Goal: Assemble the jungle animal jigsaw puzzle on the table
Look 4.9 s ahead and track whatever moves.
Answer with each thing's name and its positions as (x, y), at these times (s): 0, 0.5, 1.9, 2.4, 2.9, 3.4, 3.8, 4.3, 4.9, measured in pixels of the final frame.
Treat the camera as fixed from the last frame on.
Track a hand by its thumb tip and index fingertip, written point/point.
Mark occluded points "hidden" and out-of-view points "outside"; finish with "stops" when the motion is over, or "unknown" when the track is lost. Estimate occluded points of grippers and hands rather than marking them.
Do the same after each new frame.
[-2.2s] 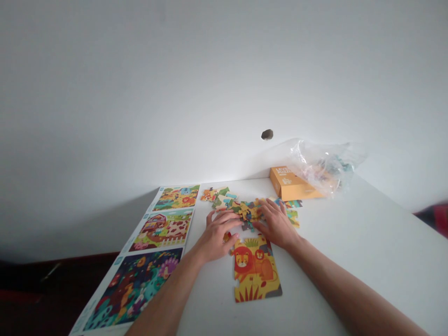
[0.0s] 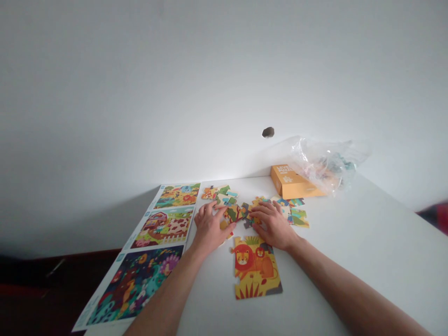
puzzle piece with tree branches: (233, 214) (232, 209) (242, 213) (261, 206) (254, 205) (250, 205) stops
left hand: (232, 223)/(228, 209) (230, 218)/(228, 212) (233, 220)/(239, 214) (241, 236)/(248, 226) (238, 230)/(242, 221) (237, 229)/(242, 220) (229, 220)/(231, 209) (225, 218)/(220, 206) (225, 218)/(225, 209)
right hand: (256, 224)/(249, 218) (256, 223)/(250, 218) (254, 227)/(246, 209) (261, 214)/(264, 195) (271, 224)/(261, 197) (275, 219)/(258, 203) (274, 217)/(260, 206) (269, 220)/(256, 211) (267, 222)/(255, 215)

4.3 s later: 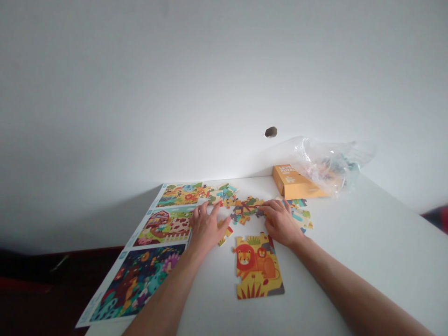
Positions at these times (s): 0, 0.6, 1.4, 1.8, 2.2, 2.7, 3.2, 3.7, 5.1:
assembled lion puzzle section: (258, 266) (258, 266) (258, 266) (258, 266) (262, 258) stops
yellow puzzle piece with red corner: (225, 234) (225, 234) (225, 234) (223, 233) (224, 246) (229, 268) (230, 268) (226, 270) (229, 272)
left hand: (227, 218)/(221, 205) (227, 217)/(227, 208) (218, 213)/(221, 206) (223, 227)/(217, 221) (230, 244)/(231, 234) (240, 273)/(237, 253) (239, 278)/(244, 255) (232, 264)/(217, 257) (237, 267)/(234, 256)
right hand: (271, 220)/(258, 211) (269, 222)/(257, 215) (258, 235)/(248, 225) (255, 247)/(246, 226) (261, 241)/(250, 223) stops

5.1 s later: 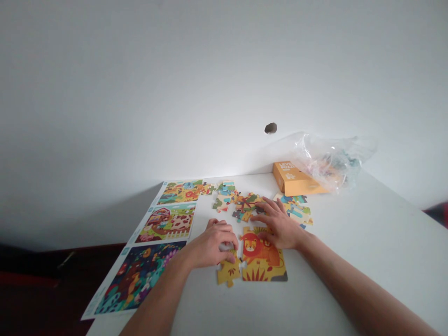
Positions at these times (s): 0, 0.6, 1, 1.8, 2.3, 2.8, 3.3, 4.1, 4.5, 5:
yellow puzzle piece with red corner: (228, 268) (227, 265) (228, 266) (228, 265) (232, 263) (231, 266) (232, 266) (231, 258) (233, 261) (230, 265)
left hand: (237, 263)/(234, 252) (229, 256)/(221, 251) (230, 254)/(219, 251) (235, 279)/(232, 253) (240, 277)/(239, 253) (243, 278)/(238, 255) (244, 276)/(238, 255) (239, 262)/(241, 252) (240, 255)/(234, 246) (238, 250)/(243, 249)

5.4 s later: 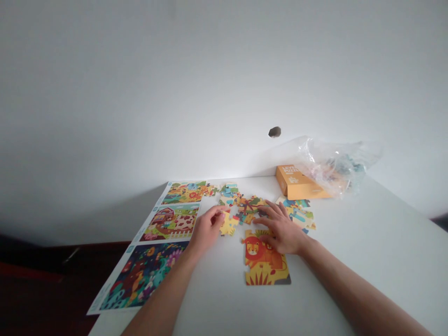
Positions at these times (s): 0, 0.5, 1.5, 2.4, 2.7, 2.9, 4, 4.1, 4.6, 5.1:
yellow puzzle piece with red corner: (227, 224) (227, 207) (226, 207) (226, 207) (226, 207) (226, 207) hidden hidden hidden hidden
yellow and gray puzzle piece: hidden hidden (249, 219) (234, 209) hidden hidden hidden hidden hidden hidden
blue and red puzzle piece: hidden (280, 211) hidden (286, 210) (258, 223) (250, 219) (223, 203) (219, 205) stops
lime green and turquoise puzzle piece: hidden hidden (302, 218) (302, 218) (302, 218) (302, 218) (280, 216) (271, 220) (248, 224) (234, 211)
left hand: (227, 217)/(230, 213) (221, 215)/(222, 203) (245, 227)/(246, 210) (230, 212)/(228, 200) (252, 236)/(250, 225) (250, 231)/(247, 232) (227, 211)/(226, 203) (238, 220)/(239, 211) (241, 224)/(244, 216) (232, 216)/(229, 200)
right hand: (264, 239)/(254, 224) (272, 214)/(269, 205) (257, 231)/(255, 214) (285, 198)/(291, 209) (266, 214)/(268, 221) (258, 225)/(261, 228) (283, 212)/(280, 208) (274, 218)/(270, 210) (290, 207)/(288, 211) (285, 221)/(291, 211)

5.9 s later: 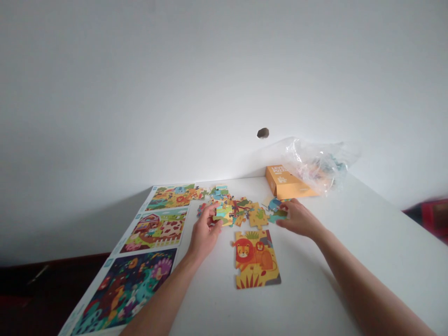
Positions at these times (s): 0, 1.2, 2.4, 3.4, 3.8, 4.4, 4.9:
dark green and teal puzzle piece: (278, 212) (254, 223) (250, 226) (250, 226) (265, 208) (280, 210) (290, 212)
turquoise and orange puzzle piece: (289, 202) (289, 202) (287, 216) (287, 215) hidden hidden hidden
right hand: (280, 222)/(280, 211) (264, 221)/(266, 215) (286, 221)/(285, 209) (254, 236)/(250, 218) (271, 209)/(272, 214) (285, 204)/(290, 203) (268, 215)/(268, 203)

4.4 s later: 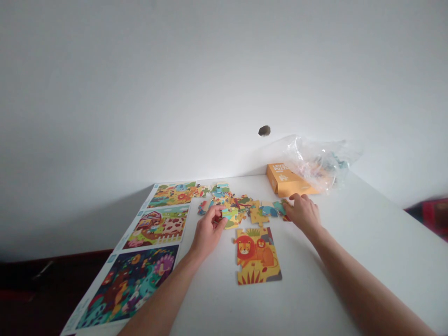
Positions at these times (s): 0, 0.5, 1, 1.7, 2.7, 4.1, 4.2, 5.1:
lime green and turquoise puzzle piece: (231, 217) (231, 217) (232, 217) (222, 217) stops
dark green and teal puzzle piece: (281, 208) (291, 210) (304, 212) stops
light blue puzzle piece: (270, 211) (271, 210) (278, 210) (286, 210) stops
yellow puzzle piece with green bush: (259, 216) (259, 216) (259, 216) (248, 238) (234, 271) (226, 272) (226, 271) (229, 269)
left hand: (226, 219)/(225, 210) (226, 219)/(225, 210) (226, 219)/(225, 211) (224, 218)/(226, 209) (238, 284)/(245, 256) (227, 285)/(241, 266) (228, 284)/(240, 266) (242, 294)/(249, 248)
right hand: (286, 201)/(290, 201) (269, 213)/(269, 201) (272, 213)/(267, 201) (257, 228)/(253, 219) (255, 238)/(250, 227) (254, 238)/(250, 229) stops

